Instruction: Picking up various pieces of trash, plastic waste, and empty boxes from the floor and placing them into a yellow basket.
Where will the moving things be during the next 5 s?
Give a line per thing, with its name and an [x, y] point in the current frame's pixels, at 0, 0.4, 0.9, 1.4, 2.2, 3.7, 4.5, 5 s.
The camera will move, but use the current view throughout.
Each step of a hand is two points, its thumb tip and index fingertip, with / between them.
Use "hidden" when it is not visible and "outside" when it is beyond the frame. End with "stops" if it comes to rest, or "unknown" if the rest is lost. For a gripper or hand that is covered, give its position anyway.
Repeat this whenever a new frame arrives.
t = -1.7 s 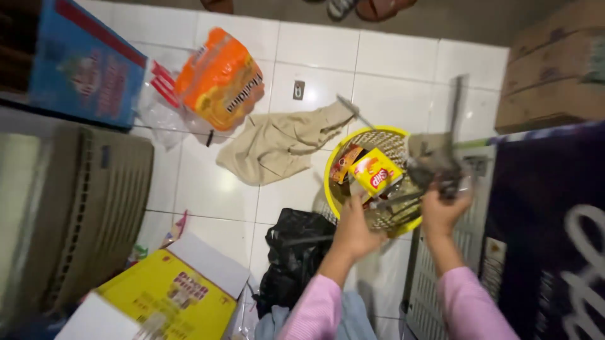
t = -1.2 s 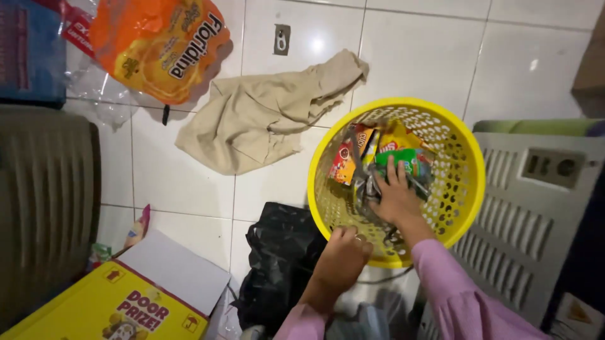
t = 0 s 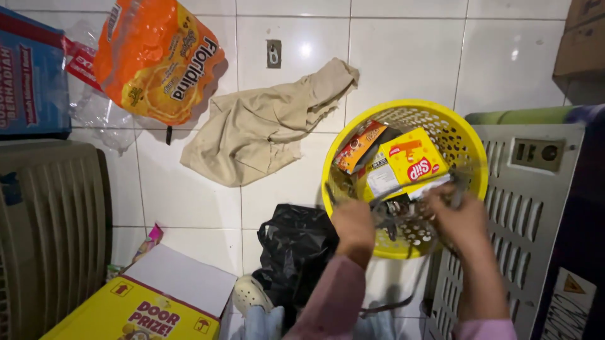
bundle of grey straps and wrappers: [402, 203] [396, 201] [394, 208] [397, 194] [391, 180] [244, 229] [167, 233] [167, 233]
yellow Siip snack box: [406, 162] [406, 162] [406, 162] [406, 162] [406, 162] [203, 204] [161, 221] [161, 221]
orange Floridina plastic wrap: [157, 60] [157, 60] [157, 60] [157, 60] [157, 60] [157, 60] [141, 50] [108, 75]
left hand: [361, 212]/[361, 215] [381, 200]/[377, 172] [352, 194]/[352, 167] [366, 211]/[365, 204] [372, 185]/[359, 186] [222, 251]/[220, 238] [99, 140]/[98, 130] [30, 151]/outside
right hand: [421, 202]/[433, 199] [407, 254]/[437, 217] [370, 262]/[385, 236] [391, 195]/[385, 196] [420, 262]/[424, 219] [227, 245]/[221, 225] [151, 116]/[143, 116] [74, 119]/[66, 94]

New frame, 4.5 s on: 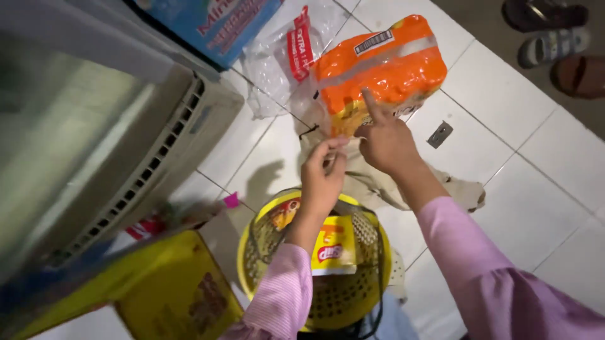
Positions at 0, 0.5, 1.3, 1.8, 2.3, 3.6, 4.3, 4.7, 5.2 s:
yellow plastic basket: [314, 260] [314, 260] [314, 260] [314, 260] [314, 260] [314, 260] [314, 260] [314, 260] [288, 260]
orange Floridina plastic wrap: [378, 74] [384, 105] [318, 229] [316, 216] [299, 227] [244, 219] stops
clear plastic wrap with red label: [288, 52] [288, 52] [288, 52] [288, 52] [288, 52] [302, 62] [287, 239] [295, 227] [274, 244]
left hand: [342, 154]/[345, 143] [335, 157]/[279, 115] [309, 271]/[337, 256] [307, 240]/[307, 227] [316, 253]/[315, 244] [272, 130]/[274, 125] [266, 267]/[252, 244] [292, 255]/[298, 224] [305, 267]/[289, 236]
right hand: [368, 146]/[359, 139] [359, 137]/[378, 120] [311, 264]/[305, 233] [309, 230]/[291, 205] [317, 254]/[293, 215] [327, 93]/[331, 93] [317, 262]/[308, 244] [310, 253]/[307, 247] [343, 231]/[357, 208]

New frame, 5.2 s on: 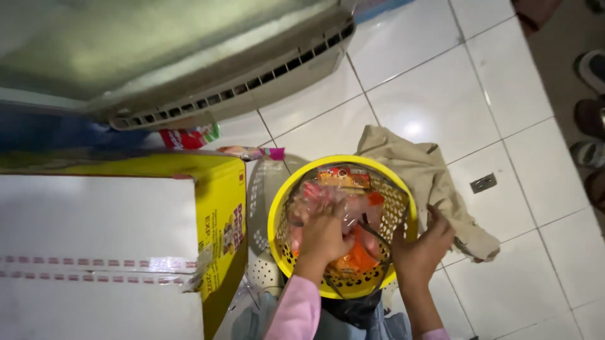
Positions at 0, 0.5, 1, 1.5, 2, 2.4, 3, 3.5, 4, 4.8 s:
yellow plastic basket: [342, 226] [337, 149] [380, 124] stops
clear plastic wrap with red label: [326, 208] [320, 140] stops
large yellow and white cardboard box: [118, 250] [118, 250] outside outside outside hidden outside stops
short grey plastic strap: hidden hidden hidden hidden hidden hidden hidden hidden outside [241, 296]
left hand: [350, 240]/[343, 206] [298, 211]/[299, 195] [144, 321]/[128, 303] outside outside unknown
right hand: [405, 222]/[431, 206] [372, 206]/[402, 193] [154, 228]/[148, 193] [82, 250]/[97, 200] outside unknown

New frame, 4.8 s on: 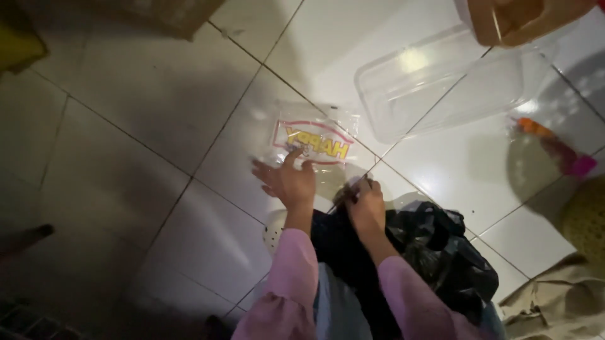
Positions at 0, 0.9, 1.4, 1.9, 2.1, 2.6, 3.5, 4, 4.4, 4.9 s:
clear HAPPY plastic bag: [312, 140] [440, 93] [488, 155] hidden outside outside outside outside stops
short grey plastic strap: [348, 194] [364, 176] [440, 232] outside outside hidden hidden hidden hidden hidden
small orange and purple wrapper: [556, 146] [556, 146] [556, 146] [556, 146] [556, 146] [556, 146] [556, 146] [556, 146] [569, 158] outside
left hand: [312, 164]/[300, 147] [361, 186]/[354, 177] [403, 173]/[397, 169] unknown
right hand: [346, 198]/[356, 185] [465, 169]/[470, 172] [482, 215]/[482, 215] outside outside outside outside outside [518, 161]/[517, 156] outside

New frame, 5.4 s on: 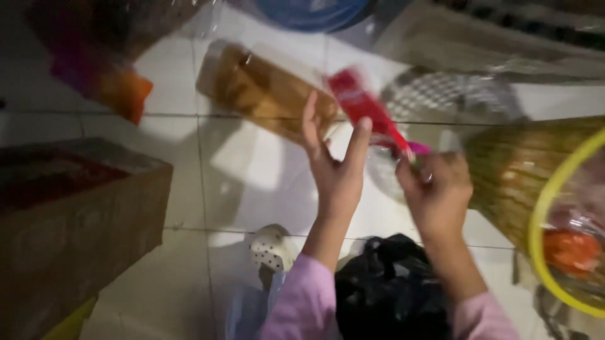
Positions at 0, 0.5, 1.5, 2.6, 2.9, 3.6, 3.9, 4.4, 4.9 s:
yellow plastic basket: [553, 208] [553, 208] [507, 196] [513, 196] [486, 199] [465, 214] [401, 174] [347, 114] [347, 114]
clear HAPPY plastic bag: [579, 203] [579, 203] [560, 196] [580, 212] [555, 213] [554, 225] [414, 153] [308, 77] [324, 61]
small orange and purple wrapper: [411, 148] outside [420, 160] stops
red and green Lazery wrapper: [364, 109] outside [499, 196] [512, 227] [487, 224] [479, 233] [366, 178] [288, 122] [299, 107]
left hand: [367, 124]/[322, 94] outside [550, 249]/[552, 207] outside/[597, 249] [584, 275]/[578, 253] [575, 294]/[582, 265] [460, 207]/[454, 176] [363, 100]/[351, 54] [351, 89]/[352, 57]
right hand: [404, 163]/[421, 172] [565, 220]/outside outside outside [598, 296]/[595, 280] [544, 282]/[553, 271] [494, 191]/[491, 188] outside outside

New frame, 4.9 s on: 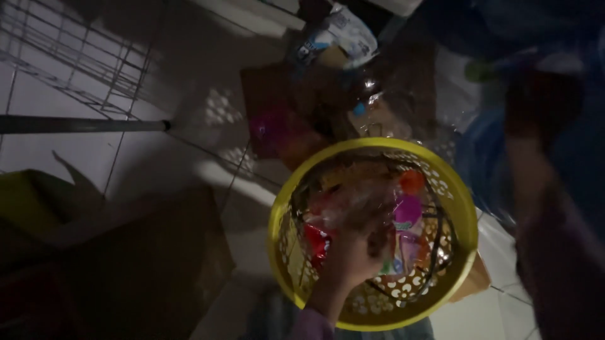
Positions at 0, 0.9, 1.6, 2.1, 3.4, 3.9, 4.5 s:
red and green Lazery wrapper: [320, 241] [340, 326] [340, 326] [340, 326] [340, 326] [340, 326] hidden
white and green carton piece: [529, 68] [384, 208] [375, 248] [382, 290] [314, 291] hidden hidden
white-blue pouch tangled with clear plastic: [340, 55] [340, 55] [393, 118] [394, 182] [403, 263] [343, 285] [329, 339]
pink and orange Mentos bag: [282, 137] [282, 137] [282, 137] [282, 137] [282, 137] [282, 137] [286, 192]
left hand: [388, 248]/[393, 209] [372, 216]/[386, 188] [342, 267]/[361, 242] [354, 273]/[354, 219] [316, 254]/[310, 225] [336, 250]/[336, 230] [333, 313]/[325, 277]
right hand: [505, 100]/[512, 104] [435, 145]/[435, 130] [439, 335]/[456, 334] outside/[354, 338] [371, 303]/[383, 299] outside [333, 192]/[330, 179]

